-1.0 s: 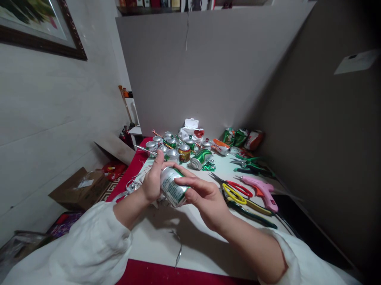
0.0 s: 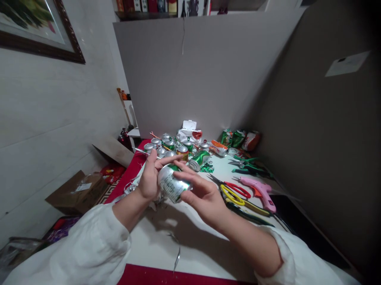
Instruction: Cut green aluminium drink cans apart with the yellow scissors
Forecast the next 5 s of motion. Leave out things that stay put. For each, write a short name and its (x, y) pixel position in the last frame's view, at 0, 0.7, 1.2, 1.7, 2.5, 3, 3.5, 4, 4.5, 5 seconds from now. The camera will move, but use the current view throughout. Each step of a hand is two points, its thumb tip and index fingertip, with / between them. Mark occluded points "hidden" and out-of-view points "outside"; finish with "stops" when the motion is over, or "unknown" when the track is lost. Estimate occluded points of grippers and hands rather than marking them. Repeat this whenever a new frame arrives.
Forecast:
short cut green can section: (174, 183) (182, 168) (182, 176) (192, 168) (188, 172) (189, 172) (190, 170) (192, 170) (195, 166) (196, 166)
left hand: (156, 146)/(183, 156) (179, 160)/(183, 162) (176, 157)/(193, 171) (184, 175)/(187, 178) (189, 189)/(187, 176) (188, 190)/(183, 182) (186, 177)/(189, 178) (186, 171)/(192, 180) (186, 163)/(193, 175) (188, 165)/(192, 176)
right hand: (180, 193)/(176, 173) (191, 174)/(190, 153) (199, 168)/(193, 155) (203, 163)/(206, 159) (199, 171)/(203, 182) (200, 173)/(202, 180) (199, 177)/(205, 188) (199, 175)/(202, 185) (203, 165)/(206, 173) (206, 158)/(209, 165)

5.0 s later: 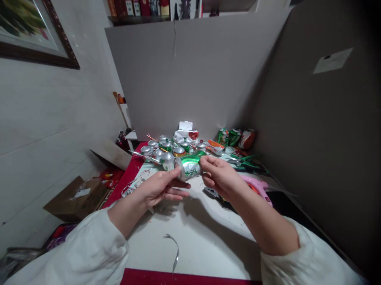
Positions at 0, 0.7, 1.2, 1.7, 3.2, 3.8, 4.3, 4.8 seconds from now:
left hand: (181, 166)/(187, 177) (177, 163)/(187, 179) (177, 164)/(186, 181) (176, 166)/(185, 183) (175, 168)/(180, 171) (178, 174)/(182, 166) (179, 175)/(181, 164) (170, 159)/(180, 167)
right hand: (197, 159)/(202, 165) (190, 170)/(195, 173) (194, 172)/(196, 178) (193, 175)/(196, 179) (193, 168)/(198, 169) (193, 165)/(192, 168) (191, 165)/(193, 171) (197, 169)/(195, 162)

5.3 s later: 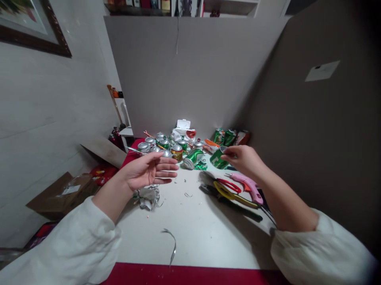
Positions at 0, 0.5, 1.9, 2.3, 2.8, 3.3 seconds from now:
short cut green can section: (220, 158) (219, 168) stops
whole green drink can: (193, 158) (193, 158) (190, 159) (189, 158) (180, 177) hidden
left hand: (163, 155)/(175, 162) (150, 152)/(160, 151) (155, 155)/(161, 158) (163, 160)/(166, 169) (174, 177)/(175, 180) unknown
right hand: (221, 157)/(222, 158) (224, 156)/(222, 155) (191, 161)/(184, 159) (189, 166)/(176, 157) (176, 204)/(160, 193) (227, 190)/(231, 190)

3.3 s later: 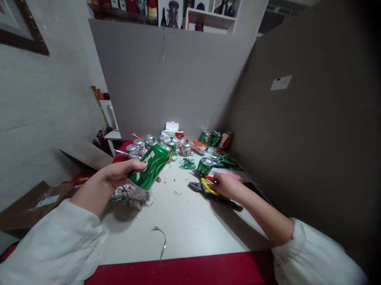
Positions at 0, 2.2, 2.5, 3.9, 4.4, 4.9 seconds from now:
whole green drink can: hidden hidden (75, 131) (26, 115) (36, 110) outside
yellow and red scissors: (209, 184) hidden (102, 148) (76, 141) (81, 147) (59, 143)
crumpled white tissue: (138, 195) (132, 185) (185, 175) (161, 183) (135, 224) (100, 182)
right hand: (212, 185)/(216, 185) (145, 180)/(146, 180) (180, 174)/(181, 169) (157, 184)/(159, 182) (140, 228)/(139, 222) (104, 183)/(108, 176)

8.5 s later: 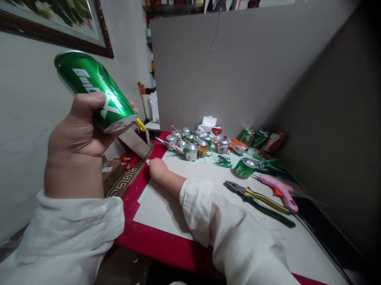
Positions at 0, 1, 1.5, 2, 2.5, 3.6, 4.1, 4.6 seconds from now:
whole green drink can: (96, 93) (178, 124) (200, 144) (187, 144) (187, 146) (186, 155) (187, 156) (187, 162)
yellow and red scissors: (141, 125) (190, 155) (211, 156) (231, 155) (229, 170) (225, 173) (223, 173) (224, 177)
left hand: (115, 98)/(107, 87) (185, 132)/(190, 128) (207, 150)/(211, 145) (195, 152)/(193, 144) (193, 154)/(190, 148) (194, 160)/(193, 156) (193, 160)/(198, 155) (193, 173)/(197, 164)
right hand: (140, 172)/(142, 167) (190, 151)/(184, 144) (210, 160)/(209, 145) (215, 155)/(219, 157) (215, 173)/(217, 169) (207, 175)/(221, 179) (207, 173)/(223, 176) (204, 182)/(221, 180)

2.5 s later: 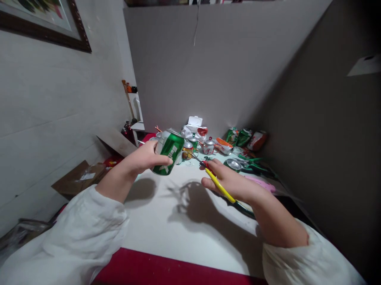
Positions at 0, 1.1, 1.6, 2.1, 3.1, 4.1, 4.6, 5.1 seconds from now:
whole green drink can: (168, 153) (166, 162) (167, 165) (167, 172) (168, 170) (168, 169) (168, 169) (172, 168)
yellow and red scissors: (213, 177) (209, 181) (206, 182) (207, 187) (205, 185) (203, 186) (205, 183) (208, 181)
left hand: (174, 162)/(171, 155) (175, 169)/(175, 163) (172, 170)/(180, 162) (172, 185)/(179, 172) (171, 182)/(180, 169) (170, 180)/(176, 170) (174, 179)/(175, 169) (177, 178)/(178, 170)
right hand: (198, 181)/(202, 174) (190, 185)/(205, 186) (188, 184)/(206, 184) (184, 196)/(205, 188) (187, 192)/(206, 189) (184, 194)/(197, 187) (186, 188)/(204, 185) (189, 184)/(206, 185)

